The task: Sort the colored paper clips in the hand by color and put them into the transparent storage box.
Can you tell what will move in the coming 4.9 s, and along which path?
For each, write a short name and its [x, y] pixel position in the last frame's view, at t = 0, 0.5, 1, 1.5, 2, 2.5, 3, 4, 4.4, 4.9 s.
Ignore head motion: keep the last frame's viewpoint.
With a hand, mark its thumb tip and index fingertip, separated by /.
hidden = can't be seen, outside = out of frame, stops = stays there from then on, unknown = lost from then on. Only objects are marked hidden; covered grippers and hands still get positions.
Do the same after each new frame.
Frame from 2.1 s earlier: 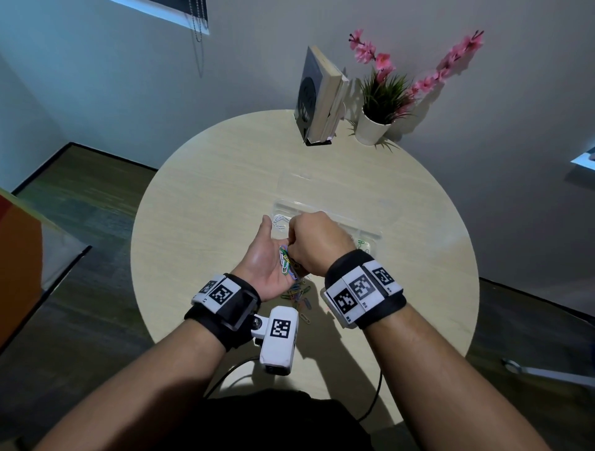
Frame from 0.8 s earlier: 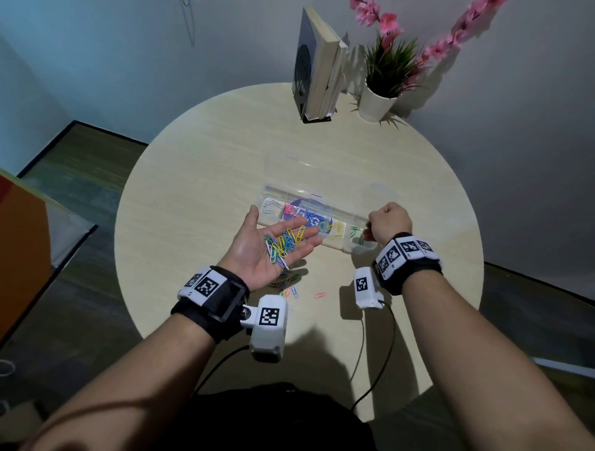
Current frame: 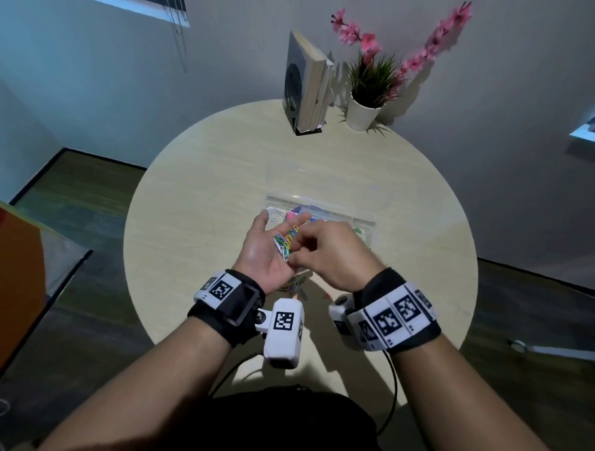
right hand: [289, 259]/[292, 255] [283, 245]/[279, 246] [286, 241]/[301, 244] [299, 248]/[310, 242] [276, 232]/[284, 230] [279, 228]/[274, 233] [350, 193]/[353, 192] [298, 234]/[295, 237] stops

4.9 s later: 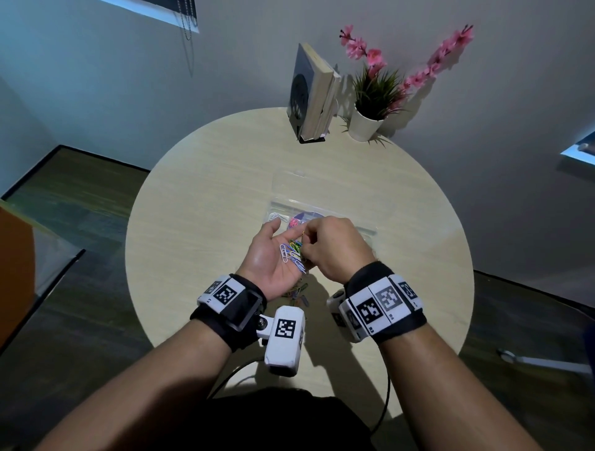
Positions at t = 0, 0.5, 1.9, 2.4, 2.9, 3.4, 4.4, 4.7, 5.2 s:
handful of colored paper clips: [293, 254] [299, 249] [296, 256] [297, 254] [299, 250] [297, 249] [284, 248] [276, 244] [277, 243]
left hand: [281, 222]/[315, 225] [284, 220]/[323, 226] [289, 224]/[324, 230] [288, 223]/[321, 231] [287, 218]/[321, 227] [283, 216]/[319, 224] [269, 221]/[300, 225] [261, 217]/[294, 219] [264, 216]/[297, 218]
right hand: [304, 243]/[307, 246] [317, 238]/[304, 230] [313, 252]/[312, 251] [311, 247]/[313, 251] [324, 236]/[327, 229] [319, 221]/[330, 228] [336, 227]/[344, 226] [327, 216]/[325, 217] [317, 213]/[315, 213]

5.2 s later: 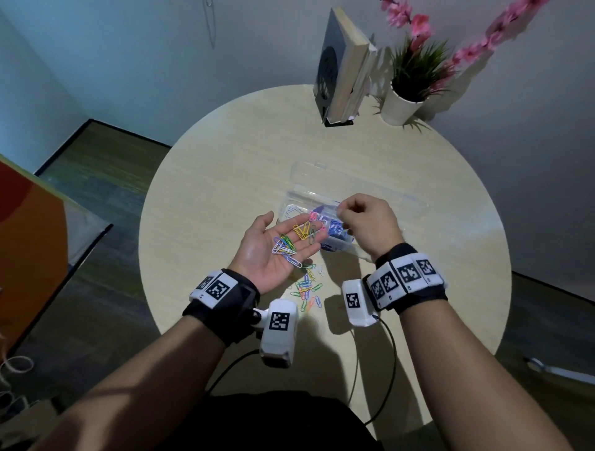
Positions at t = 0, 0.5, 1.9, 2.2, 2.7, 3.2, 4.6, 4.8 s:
handful of colored paper clips: [290, 245] [294, 264] [300, 265] [307, 263] [305, 265] [306, 260] [299, 250] [300, 250]
left hand: [277, 215]/[314, 220] [288, 222]/[323, 234] [280, 218]/[331, 236] [290, 220]/[332, 237] [297, 222]/[337, 235] [291, 219]/[331, 230] [284, 212]/[323, 221] [281, 213]/[323, 223]
right hand: [337, 213]/[335, 214] [314, 245]/[305, 236] [313, 260]/[319, 267] [328, 236]/[335, 254] [320, 238]/[323, 245] [350, 223]/[353, 226] [304, 275]/[308, 268] [307, 271]/[307, 267]

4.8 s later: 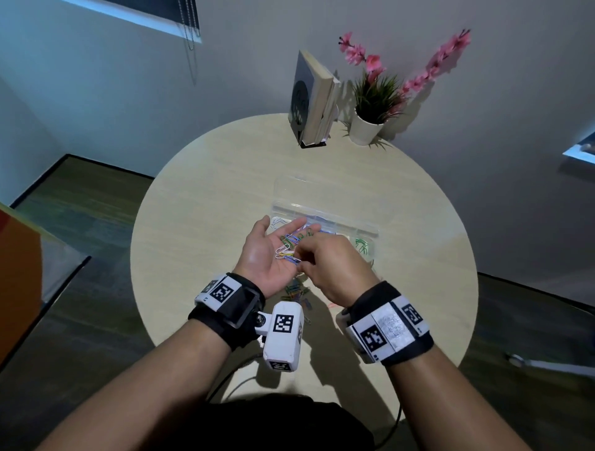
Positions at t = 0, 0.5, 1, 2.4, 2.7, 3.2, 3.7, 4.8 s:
handful of colored paper clips: [289, 247] [299, 246] [286, 252] [287, 261] [290, 261] [296, 256] hidden [269, 248]
left hand: [270, 216]/[307, 222] [278, 215]/[314, 222] [274, 217]/[308, 224] [275, 217]/[316, 231] [272, 215]/[316, 231] [270, 214]/[319, 232] [267, 214]/[320, 228] [234, 217]/[283, 223]
right hand: [297, 263]/[297, 260] [324, 242]/[324, 237] [294, 250]/[293, 255] [295, 245]/[286, 243] [292, 248]/[287, 248] [318, 215]/[323, 214] [288, 265]/[291, 264] [312, 216]/[310, 211]

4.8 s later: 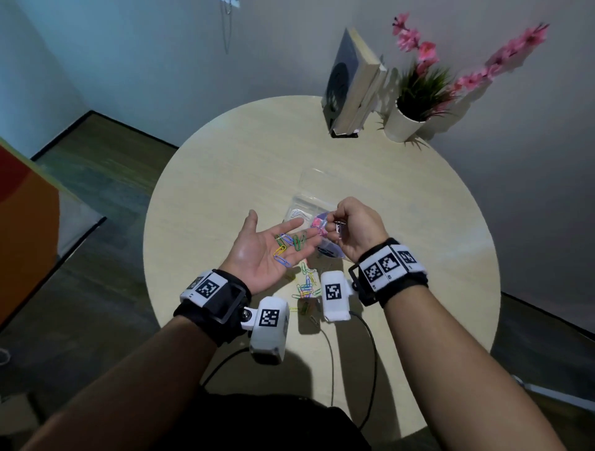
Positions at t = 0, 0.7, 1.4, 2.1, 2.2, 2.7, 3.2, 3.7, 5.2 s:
handful of colored paper clips: [288, 247] [277, 235] [301, 271] [302, 260] [301, 258] [297, 241] [294, 245] [302, 259] [325, 257]
left hand: [255, 209]/[307, 223] [244, 200]/[291, 211] [283, 219]/[331, 241] [281, 217]/[328, 231] [279, 217]/[325, 232] [273, 206]/[312, 219] [285, 215]/[312, 221] [286, 220]/[326, 231] [312, 213]/[350, 230]
right hand: [338, 220]/[337, 215] [309, 200]/[308, 200] [311, 247]/[308, 249] [309, 276]/[310, 277] [313, 272]/[316, 277] [353, 228]/[348, 229] [304, 237]/[315, 234] [321, 250]/[313, 243] [357, 244]/[353, 239]

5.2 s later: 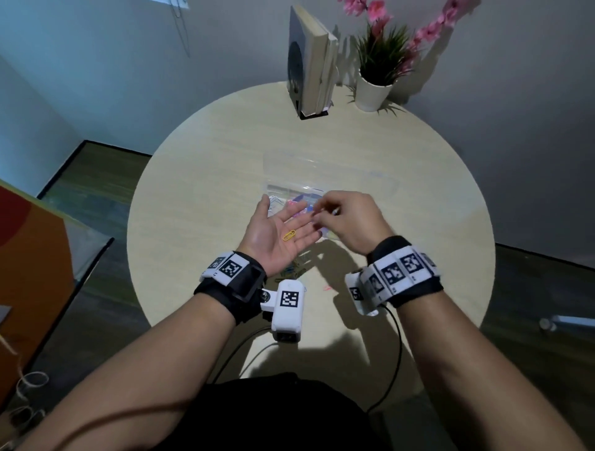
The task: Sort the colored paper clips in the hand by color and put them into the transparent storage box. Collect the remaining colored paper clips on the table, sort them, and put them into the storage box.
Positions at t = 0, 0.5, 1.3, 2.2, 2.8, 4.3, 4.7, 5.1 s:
left hand: [268, 194]/[311, 205] [272, 199]/[316, 209] [247, 242]/[246, 233] [254, 286]/[261, 268] [262, 280]/[273, 245] [287, 284]/[285, 260] [289, 282]/[292, 271] [281, 268]/[288, 265]
right hand: [316, 217]/[312, 213] [295, 242]/[295, 243] [329, 248]/[329, 243] [299, 254]/[292, 236] [302, 272]/[290, 257] [301, 286]/[286, 261] [288, 278]/[284, 268] [288, 272]/[285, 271]

